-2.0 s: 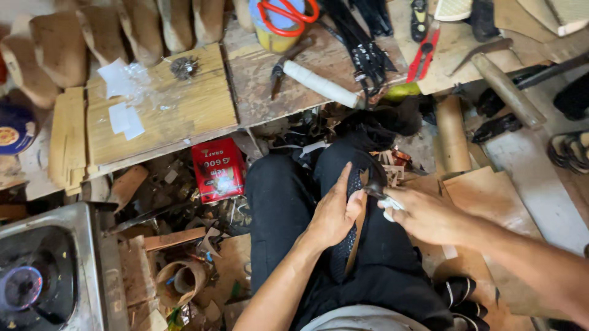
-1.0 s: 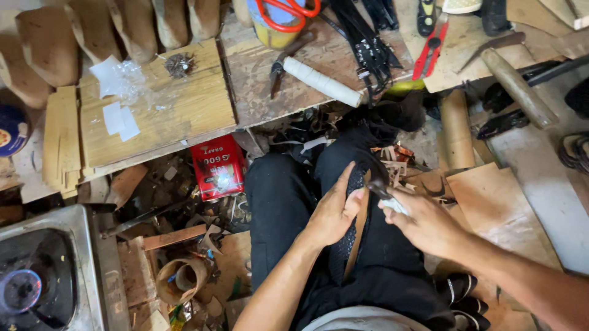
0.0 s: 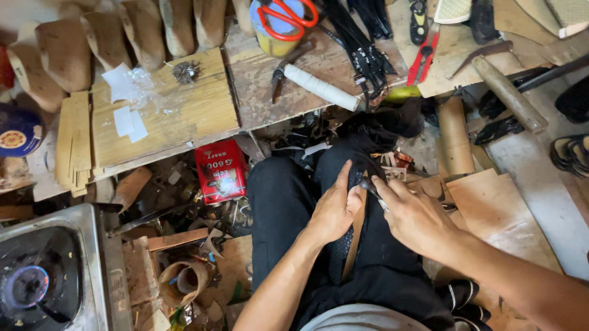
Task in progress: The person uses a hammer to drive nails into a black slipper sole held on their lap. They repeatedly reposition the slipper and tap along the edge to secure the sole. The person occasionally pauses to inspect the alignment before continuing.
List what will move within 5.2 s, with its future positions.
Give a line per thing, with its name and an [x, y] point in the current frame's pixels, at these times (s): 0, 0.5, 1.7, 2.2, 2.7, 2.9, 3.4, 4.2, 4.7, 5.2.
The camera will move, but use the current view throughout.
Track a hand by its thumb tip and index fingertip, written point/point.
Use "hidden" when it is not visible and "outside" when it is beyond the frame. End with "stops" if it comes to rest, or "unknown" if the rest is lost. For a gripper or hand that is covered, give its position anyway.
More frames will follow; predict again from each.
black slipper on a wooden last: [348, 232] [345, 233] [347, 234] [353, 238] [353, 242] [360, 245] [355, 241] [342, 236] [331, 226] [326, 207]
pincers with white-wrapped handles: [379, 196] [377, 203] [370, 210] [381, 209] [383, 219] [390, 219] [380, 233] [364, 228] [375, 269] [373, 259]
left hand: [355, 193]/[344, 161] [351, 186]/[347, 164] [351, 186]/[352, 167] [360, 195]/[356, 169] [352, 208]/[350, 175] [357, 221]/[356, 178] [350, 216]/[351, 180] [333, 189]/[335, 177] [317, 169]/[326, 160] [309, 127]/[339, 130]
right hand: [391, 213]/[378, 178] [373, 214]/[366, 184] [371, 220]/[372, 189] [387, 224]/[384, 192] [381, 230]/[375, 206] [393, 234]/[386, 218] [387, 243]/[374, 209] [365, 234]/[355, 208] [357, 254]/[348, 229] [275, 60]/[266, 27]

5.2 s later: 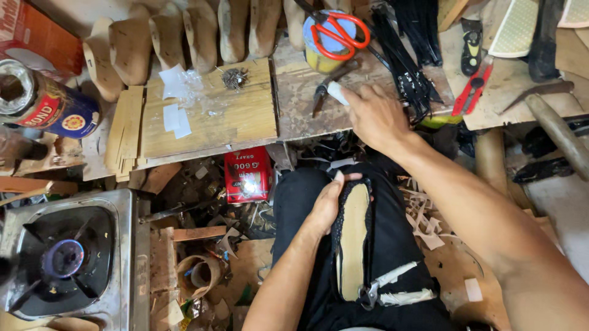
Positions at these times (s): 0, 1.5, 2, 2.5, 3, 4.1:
black slipper on a wooden last: [353, 239] [349, 247] [346, 244] [344, 251] [338, 254] [377, 313]
pincers with white-wrapped handles: [391, 289] [391, 289] [391, 289] [391, 289] [391, 289] [423, 313]
hammer with white-wrapped handle: [353, 102] [413, 238] [450, 246] [377, 126] [369, 117] [369, 117]
left hand: [346, 157]/[375, 163] [319, 157]/[368, 163] [320, 157]/[364, 164] [325, 155]/[365, 162] [349, 194]/[339, 186] [392, 307]/[388, 268]
right hand: [325, 93]/[321, 61] [393, 252]/[396, 232] [400, 246]/[398, 237] [354, 129]/[361, 90] [368, 263]/[363, 242] outside

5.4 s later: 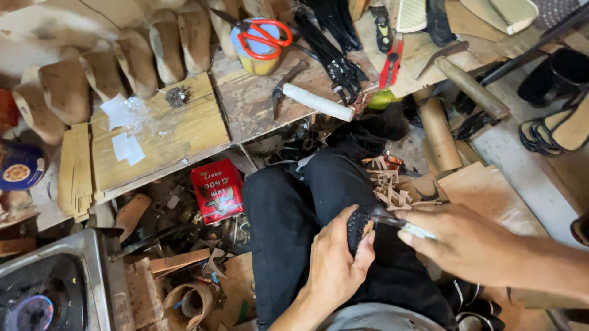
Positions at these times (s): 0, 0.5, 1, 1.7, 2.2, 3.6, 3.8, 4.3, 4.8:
black slipper on a wooden last: [360, 234] [328, 210] [288, 195] [307, 222] [325, 232] [310, 246] [307, 240] [309, 252] [310, 251]
pincers with white-wrapped handles: [409, 227] [370, 207] [315, 187] [339, 230] [359, 231] [348, 241] [341, 250] [363, 258] [337, 270]
left hand: [369, 236]/[352, 206] [340, 214]/[318, 185] [296, 198]/[272, 171] [301, 221]/[303, 194] [339, 247]/[313, 204] [314, 264]/[306, 215] [306, 255]/[304, 220] [330, 274]/[316, 237] [301, 273]/[295, 239]
right hand: [405, 239]/[385, 216] [375, 219]/[360, 194] [326, 196]/[303, 171] [342, 241]/[330, 212] [396, 250]/[351, 216] [361, 256]/[334, 226] [348, 260]/[328, 229] [381, 280]/[361, 259] [339, 281]/[319, 246]

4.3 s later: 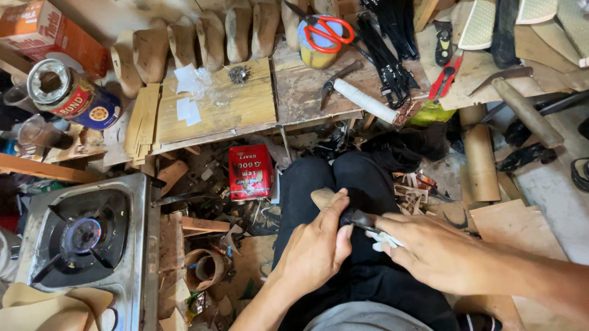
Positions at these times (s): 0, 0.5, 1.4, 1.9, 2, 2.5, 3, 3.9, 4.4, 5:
black slipper on a wooden last: [333, 210] [334, 208] [336, 212] [336, 211] [337, 212] [337, 213] [338, 210] [340, 198] [342, 204] [343, 199]
pincers with white-wrapped handles: [377, 233] [351, 240] [362, 252] [354, 251] [353, 254] [364, 262] [368, 263] [362, 242] stops
left hand: [347, 230]/[341, 199] [323, 224]/[323, 196] [329, 239]/[328, 212] [324, 235]/[325, 209] [325, 235]/[325, 209] [330, 246]/[326, 216] [335, 244]/[333, 216] [328, 226]/[329, 203] [333, 234]/[334, 207] [334, 226]/[336, 203]
right hand: [390, 250]/[376, 231] [352, 248]/[341, 212] [360, 264]/[350, 242] [358, 258]/[349, 228] [353, 257]/[346, 229] [367, 273]/[352, 270] [369, 271]/[354, 275] [360, 250]/[356, 245] [366, 254]/[357, 240] [365, 251]/[359, 239]

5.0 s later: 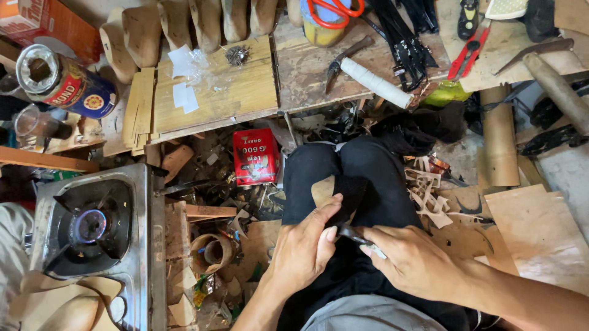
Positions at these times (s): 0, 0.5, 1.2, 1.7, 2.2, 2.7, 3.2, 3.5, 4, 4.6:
black slipper on a wooden last: [342, 199] [341, 208] [341, 213] [339, 209] [339, 201] [334, 216] [329, 207] [319, 209] [339, 182] [355, 172]
pincers with white-wrapped handles: [368, 244] [361, 247] [366, 252] [368, 240] [365, 244] [358, 247] [382, 238] [368, 253] [381, 266] [381, 266]
hammer with white-wrapped handle: [371, 81] [371, 81] [371, 81] [371, 81] [371, 81] [371, 81] [371, 81] [371, 81] [371, 81] [368, 69]
left hand: [333, 228]/[335, 203] [332, 234]/[335, 209] [327, 248]/[329, 220] [327, 239]/[328, 208] [327, 230]/[327, 207] [313, 235]/[314, 212] [303, 222]/[301, 195] [285, 202]/[295, 186] [332, 133]/[323, 122] [382, 118]/[381, 118]
right hand: [366, 254]/[360, 240] [361, 259]/[361, 249] [366, 271]/[355, 269] [359, 254]/[375, 263] [359, 254]/[366, 250] [352, 264]/[357, 260] [350, 239]/[345, 232] [359, 257]/[373, 255] [376, 240]/[374, 227] [349, 54]/[351, 25]

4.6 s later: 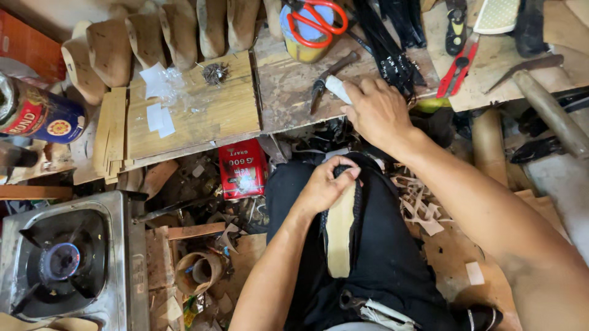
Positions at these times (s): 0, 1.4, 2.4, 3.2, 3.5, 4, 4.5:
black slipper on a wooden last: [341, 221] [331, 214] [328, 211] [325, 214] [325, 215] [330, 223] [332, 251]
hammer with white-wrapped handle: [352, 97] [384, 210] [408, 195] [397, 177] [379, 182] [394, 203] [438, 219]
left hand: [368, 162]/[367, 159] [330, 137]/[354, 153] [331, 133]/[350, 150] [320, 132]/[345, 151] [320, 129]/[345, 145] [323, 144]/[347, 158] [327, 191]/[351, 207]
right hand: [328, 97]/[329, 65] [364, 207]/[371, 182] [388, 203]/[389, 186] [381, 193]/[385, 169] [369, 195]/[372, 183] [382, 214]/[388, 198] [431, 236]/[414, 216]

